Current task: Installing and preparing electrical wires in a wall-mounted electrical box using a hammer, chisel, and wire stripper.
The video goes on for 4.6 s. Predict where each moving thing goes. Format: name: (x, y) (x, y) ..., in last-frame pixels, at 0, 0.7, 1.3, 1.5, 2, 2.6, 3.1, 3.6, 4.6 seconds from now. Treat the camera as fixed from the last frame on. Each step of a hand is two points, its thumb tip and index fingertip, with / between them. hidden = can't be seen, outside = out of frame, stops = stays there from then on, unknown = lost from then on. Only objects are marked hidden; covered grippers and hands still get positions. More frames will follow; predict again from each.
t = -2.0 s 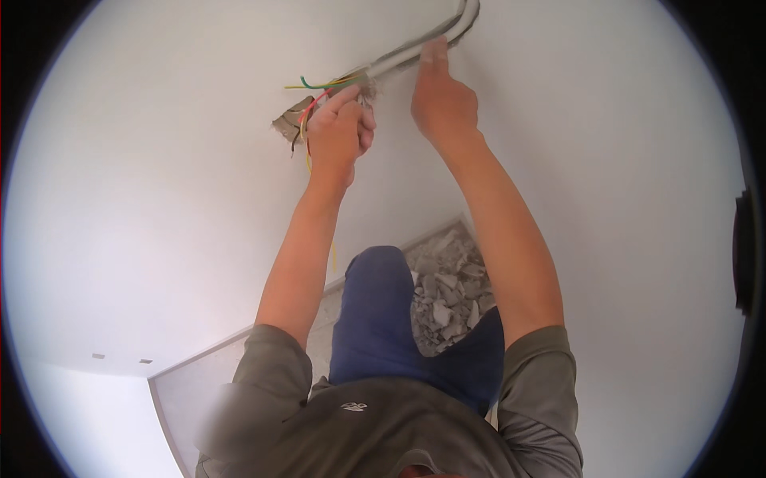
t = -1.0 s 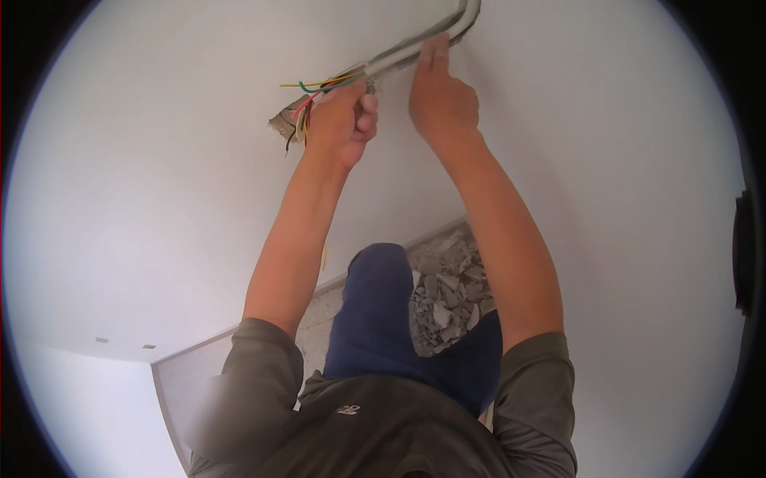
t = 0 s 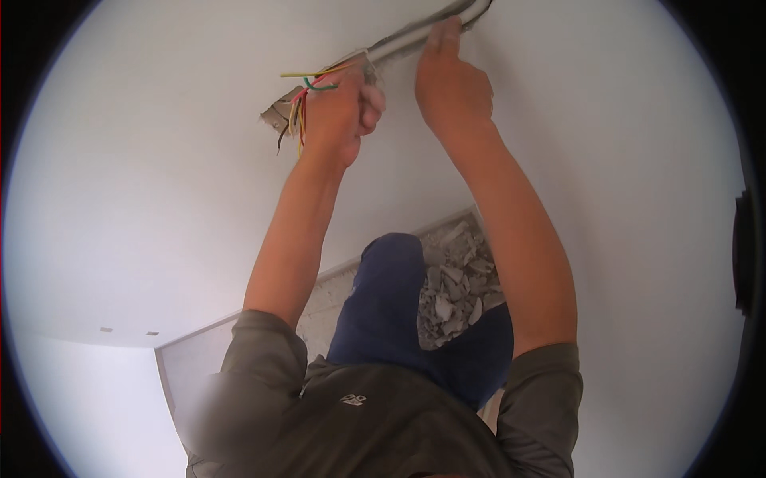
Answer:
bunch of red, green and yellow-green wires: (318, 78) (313, 80) (336, 73) (341, 70) (324, 76) (382, 72) (422, 73) (363, 91) (363, 91)
long yellow wire: (299, 146) (299, 146) (299, 146) (299, 146) (299, 146) (299, 146) (299, 146) (300, 200) (347, 205)
bunch of short red, black and yellow wires: (293, 116) (293, 116) (293, 116) (293, 116) (293, 116) (293, 116) (293, 116) (293, 116) (310, 118)
left hand: (360, 72)/(369, 80) (338, 72)/(368, 87) (346, 71)/(366, 72) (348, 69)/(370, 69) (356, 105)/(362, 76) (329, 212)/(343, 192) (303, 199)/(311, 181) (315, 156)/(337, 144) (374, 166)/(392, 163)
right hand: (443, 72)/(447, 30) (450, 78)/(450, 28) (452, 71)/(465, 23) (459, 75)/(468, 22) (438, 81)/(441, 41) (344, 85)/(331, 65) (451, 85)/(446, 79) (379, 156)/(395, 138) (349, 127)/(362, 119)

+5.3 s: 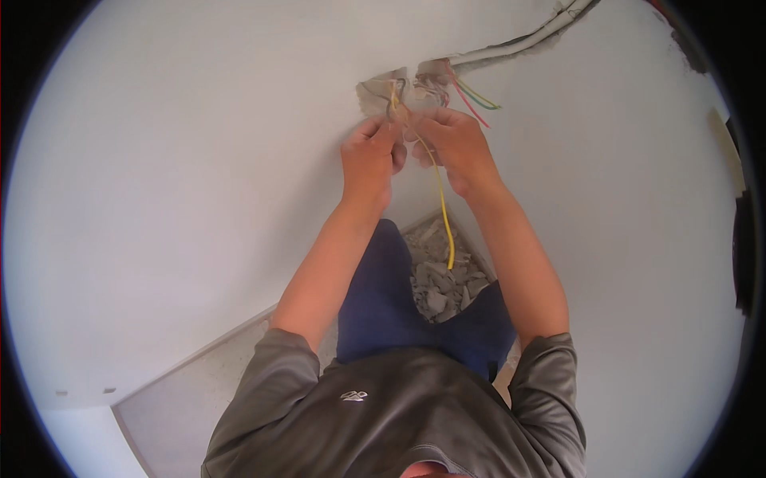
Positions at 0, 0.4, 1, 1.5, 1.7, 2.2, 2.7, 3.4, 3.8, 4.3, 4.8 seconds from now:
long yellow wire: (439, 185) (464, 195) (380, 183) (387, 234) (398, 196) (389, 197) (394, 185) (368, 237) (379, 190) (376, 185) (348, 162)
bunch of short red, black and yellow wires: (399, 108) (400, 107) (394, 104) (399, 100) (397, 99) (400, 98) (401, 100) (378, 101) (377, 92) (372, 92) (354, 81)
left hand: (395, 115)/(403, 126) (403, 115)/(412, 119) (378, 121)/(402, 118) (392, 134)/(394, 114) (393, 113)/(405, 104) (397, 108)/(409, 103) (398, 111)/(409, 111) (380, 120)/(387, 113) (378, 107)/(384, 106) (371, 107)/(375, 102) (337, 110)/(340, 100)
right hand: (415, 119)/(411, 123) (424, 120)/(420, 119) (410, 111)/(407, 119) (412, 107)/(404, 115) (419, 105)/(410, 110) (431, 109)/(429, 104) (434, 119)/(430, 117) (399, 133)/(398, 122) (469, 177)/(468, 162) (618, 347)/(629, 332) (477, 384)/(480, 382)

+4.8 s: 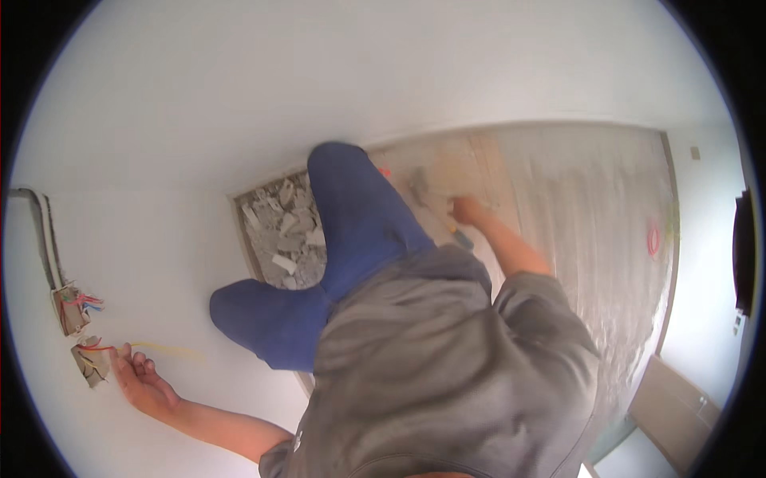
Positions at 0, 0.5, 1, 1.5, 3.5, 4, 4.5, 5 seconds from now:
yellow-handled wire stripper: hidden hidden hidden hidden (135, 304) (109, 319) (99, 331) (109, 331)
long yellow wire: (156, 348) (175, 340) (189, 330) (205, 318) stops
bunch of short red, black and yellow wires: (96, 353) (97, 345) (97, 345) (97, 345) (96, 354) (90, 359) (87, 370) (100, 388)
left hand: (118, 359)/(113, 343) (134, 351)/(133, 335) (150, 352)/(150, 334) (189, 319)/(182, 293) (96, 353)/(90, 347) (88, 358)/(89, 348) (87, 374)/(88, 359) (99, 386)/(98, 370)

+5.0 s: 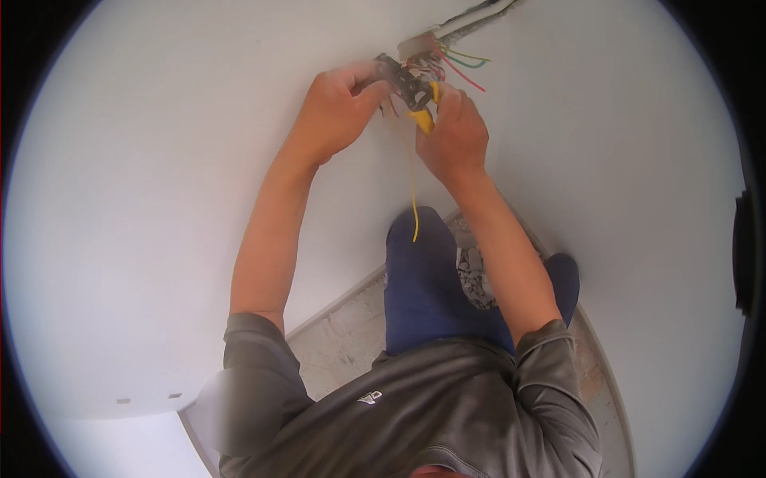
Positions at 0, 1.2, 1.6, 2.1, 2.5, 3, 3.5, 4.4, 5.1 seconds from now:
yellow-handled wire stripper: (416, 96) (452, 154) (455, 154) (435, 135) (412, 117) (412, 111) (412, 130) (412, 115) (419, 122)
bunch of short red, black and yellow wires: (387, 86) (410, 92) (414, 93) (401, 99) (384, 95) (383, 98) (387, 93) (364, 73) (359, 72)
left hand: (386, 85)/(393, 85) (398, 108)/(405, 82) (408, 104)/(405, 93) (394, 104)/(395, 98) (382, 98)/(380, 107) (383, 104)/(381, 110) (402, 112)/(388, 113) (352, 80)/(359, 62) (338, 76)/(343, 69)
right hand: (423, 113)/(437, 89) (442, 177)/(459, 148) (446, 179)/(464, 148) (433, 161)/(451, 125) (417, 139)/(431, 105) (423, 127)/(433, 103) (406, 153)/(420, 132) (403, 139)/(418, 117) (403, 141)/(420, 119)

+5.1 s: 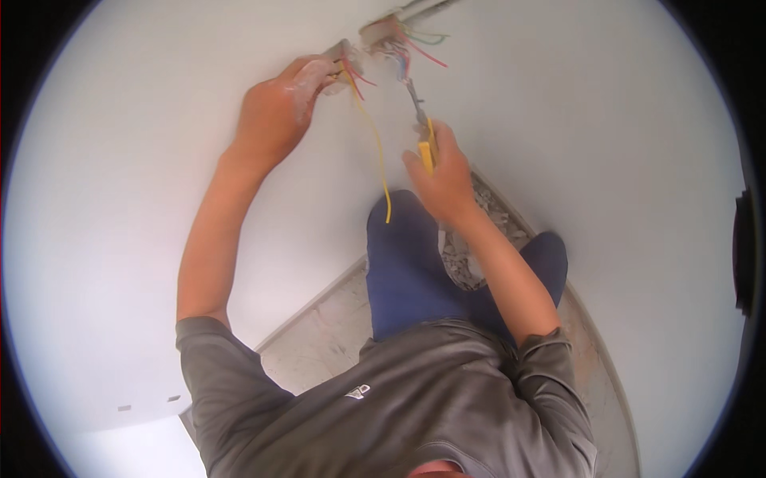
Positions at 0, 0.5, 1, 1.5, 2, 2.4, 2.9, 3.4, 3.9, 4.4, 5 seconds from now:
yellow-handled wire stripper: (424, 129) (417, 122) (412, 127) (402, 119) (396, 106) (391, 92) (382, 89) (371, 80) (369, 79) (374, 81) (375, 105)
left hand: (324, 78)/(330, 68) (348, 68)/(341, 56) (336, 79)/(331, 71) (331, 69)/(331, 67) (321, 76)/(323, 75) (338, 61)/(330, 61) (336, 67)/(334, 65) (338, 62)/(336, 64) (334, 66)/(334, 67) (355, 85)/(356, 76) (371, 98)/(334, 97)
right hand: (406, 153)/(424, 125) (402, 148)/(415, 119) (398, 152)/(411, 123) (392, 146)/(404, 115) (388, 132)/(400, 103) (390, 116)/(401, 86) (381, 121)/(391, 93) (381, 105)/(391, 73) (379, 103)/(388, 71) (385, 100)/(392, 79) (363, 138)/(362, 130)

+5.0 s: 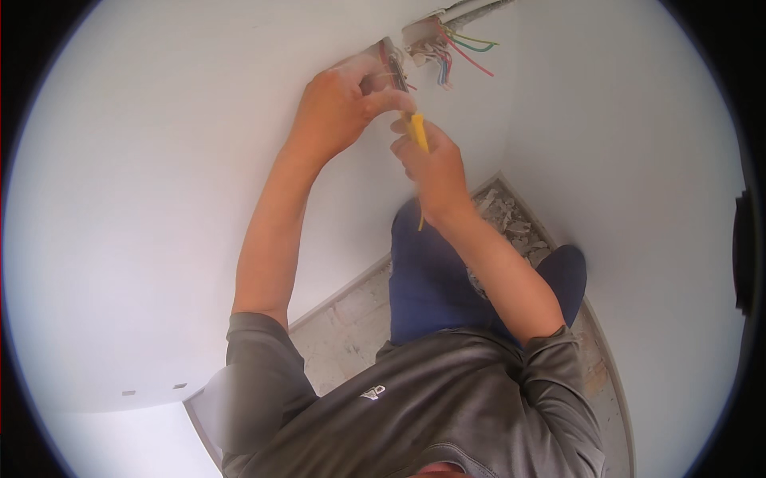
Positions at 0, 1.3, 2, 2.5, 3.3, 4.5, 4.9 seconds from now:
yellow-handled wire stripper: (409, 108) (461, 171) (437, 97) (433, 96) (429, 94) (418, 101) (417, 99)
bunch of short red, black and yellow wires: (389, 72) (403, 61) (406, 59) stops
left hand: (406, 101)/(367, 97) (389, 98)/(404, 81) (403, 69)/(390, 58) (399, 66)/(386, 51) (403, 76)/(384, 43) (421, 85)/(407, 30) (429, 82)/(409, 22)
right hand: (396, 142)/(394, 133) (445, 186)/(456, 162) (429, 120)/(450, 94) (422, 121)/(452, 93) (427, 112)/(446, 92) (398, 134)/(400, 122) (397, 131)/(395, 122)

